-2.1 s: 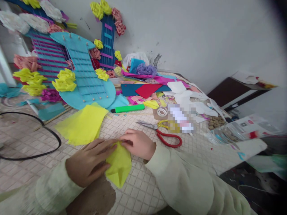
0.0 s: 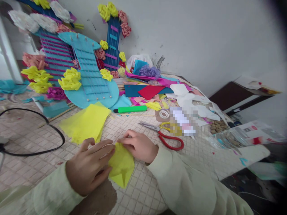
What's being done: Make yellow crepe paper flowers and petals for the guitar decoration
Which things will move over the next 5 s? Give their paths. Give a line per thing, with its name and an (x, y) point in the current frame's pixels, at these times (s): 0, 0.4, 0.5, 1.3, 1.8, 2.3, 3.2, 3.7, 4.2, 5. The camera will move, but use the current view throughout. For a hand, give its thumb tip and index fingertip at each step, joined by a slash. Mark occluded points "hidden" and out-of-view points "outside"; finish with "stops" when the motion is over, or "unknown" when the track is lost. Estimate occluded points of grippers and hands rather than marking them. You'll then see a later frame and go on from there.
folded yellow crepe paper piece: (122, 164) (122, 165) (122, 165) (122, 164) (122, 163) (122, 163) (121, 173) (122, 174) (122, 176) (118, 175)
left hand: (109, 162)/(117, 154) (111, 164)/(116, 156) (111, 165)/(116, 155) (111, 163)/(115, 158) (109, 161)/(116, 157) (111, 155)/(116, 154) (109, 149)/(113, 148) (110, 149)/(113, 148) (110, 150)/(114, 149) (117, 157)/(118, 156)
right hand: (124, 145)/(115, 145) (123, 146)/(116, 146) (123, 146)/(116, 146) (124, 146)/(116, 146) (134, 129)/(126, 127) (133, 128)/(129, 123) (122, 147)/(123, 147) (119, 152)/(120, 149) (122, 154)/(124, 152) (122, 152)/(122, 150)

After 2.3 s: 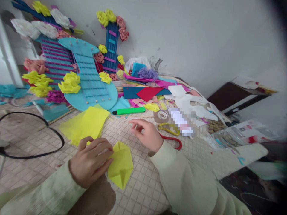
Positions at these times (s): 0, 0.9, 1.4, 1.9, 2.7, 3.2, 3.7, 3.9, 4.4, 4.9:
folded yellow crepe paper piece: (121, 164) (120, 174) (121, 176) (121, 178) (117, 176) (112, 149) (113, 141) (113, 140) (114, 138) (115, 141)
left hand: (109, 156)/(114, 156) (107, 150)/(111, 150) (108, 150)/(112, 149) (109, 151)/(113, 151) (116, 158)/(117, 157) (111, 145)/(108, 154) (106, 137)/(107, 141) (107, 137)/(107, 140) (100, 141)/(105, 137) (107, 152)/(109, 147)
right hand: (131, 130)/(128, 124) (120, 148)/(122, 148) (118, 154)/(119, 151) (121, 155)/(123, 153) (121, 154)/(121, 152) (125, 134)/(127, 131) (134, 130)/(131, 126) (135, 138)/(128, 135) (129, 140)/(128, 142) (129, 142)/(129, 143)

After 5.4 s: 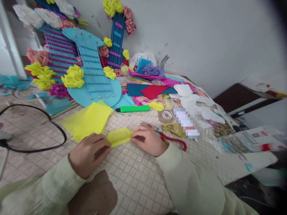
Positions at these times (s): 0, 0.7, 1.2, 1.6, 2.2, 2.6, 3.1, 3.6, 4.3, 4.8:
left hand: (110, 147)/(110, 149) (110, 144)/(109, 147) (112, 143)/(108, 147) (112, 143)/(107, 148) (112, 143)/(106, 147) (109, 143)/(108, 146) (112, 143)/(115, 141) (112, 142)/(110, 145) (111, 143)/(107, 146) (111, 144)/(107, 148)

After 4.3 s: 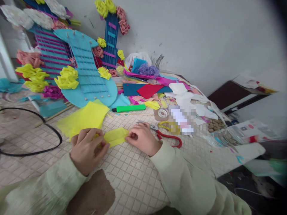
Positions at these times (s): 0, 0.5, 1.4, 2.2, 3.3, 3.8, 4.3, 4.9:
left hand: (108, 143)/(104, 146) (108, 144)/(104, 148) (105, 143)/(105, 144) (106, 144)/(104, 145) (102, 145)/(106, 130) (102, 146)/(108, 135) (105, 142)/(103, 124) (115, 146)/(112, 151)
right hand: (126, 138)/(130, 140) (126, 138)/(131, 140) (118, 144)/(115, 148) (122, 145)/(116, 147) (136, 130)/(124, 128) (126, 135)/(123, 132) (128, 136)/(128, 133) (123, 137)/(126, 133)

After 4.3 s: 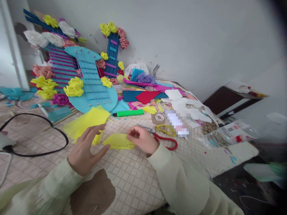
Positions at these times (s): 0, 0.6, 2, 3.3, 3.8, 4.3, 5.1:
folded yellow crepe paper piece: (119, 142) (113, 140) (114, 148) (119, 141) stops
left hand: (107, 143)/(105, 127) (116, 145)/(113, 151) (111, 140)/(114, 143) (111, 148)/(110, 150) (111, 147)/(109, 150) stops
right hand: (127, 137)/(128, 135) (123, 137)/(125, 134) (128, 138)/(124, 142) (129, 142)/(130, 142) (130, 141)/(131, 143) stops

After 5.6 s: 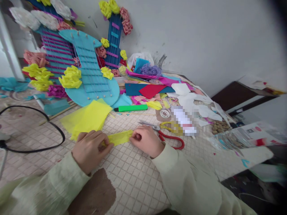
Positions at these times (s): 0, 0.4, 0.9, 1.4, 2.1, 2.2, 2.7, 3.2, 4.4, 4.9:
left hand: (112, 143)/(106, 146) (108, 143)/(102, 146) (108, 144)/(102, 147) (108, 143)/(118, 137) (114, 144)/(120, 138) (114, 144)/(119, 140) (113, 144)/(117, 142) (114, 139)/(117, 137) (116, 145)/(115, 144) (111, 143)/(111, 142)
right hand: (132, 139)/(135, 141) (130, 137)/(123, 139) (126, 142)/(124, 147) (137, 139)/(135, 144) (129, 139)/(125, 138) (129, 138)/(125, 139) (127, 140)/(128, 141) (128, 134)/(127, 134) (126, 140)/(123, 139) (133, 133)/(131, 133)

